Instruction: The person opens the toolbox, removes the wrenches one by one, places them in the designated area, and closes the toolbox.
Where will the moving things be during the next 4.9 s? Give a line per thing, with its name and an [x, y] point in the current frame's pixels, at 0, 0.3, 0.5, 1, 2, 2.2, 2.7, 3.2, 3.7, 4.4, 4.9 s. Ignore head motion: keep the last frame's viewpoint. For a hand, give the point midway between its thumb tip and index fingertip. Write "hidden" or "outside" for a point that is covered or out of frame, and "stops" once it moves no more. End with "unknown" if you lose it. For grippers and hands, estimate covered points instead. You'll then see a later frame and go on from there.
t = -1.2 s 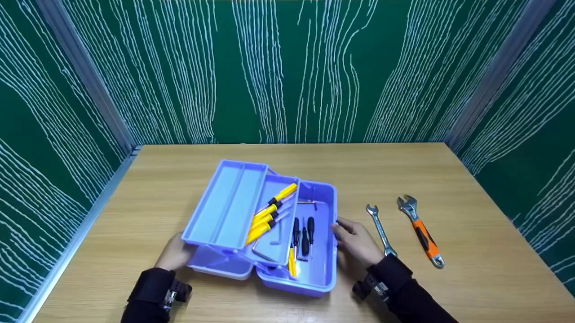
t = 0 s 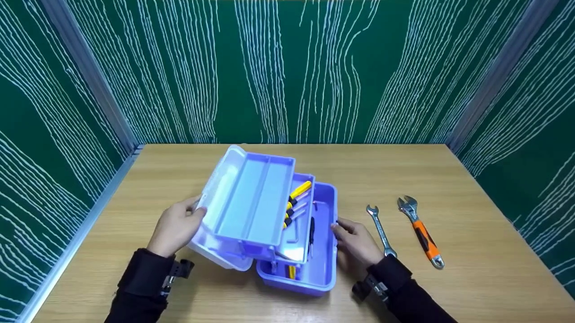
purple toolbox with white lid: [274, 224] [277, 222] [281, 222] [291, 222] [295, 223] [297, 225] stops
left hand: [215, 199] [230, 192] [245, 191] [288, 206] [329, 226] [334, 232] [343, 242] stops
right hand: [343, 218] [343, 218] [342, 219] [344, 220] [347, 221] [347, 220] [348, 220] [348, 229] [349, 237] [357, 227] [354, 220]

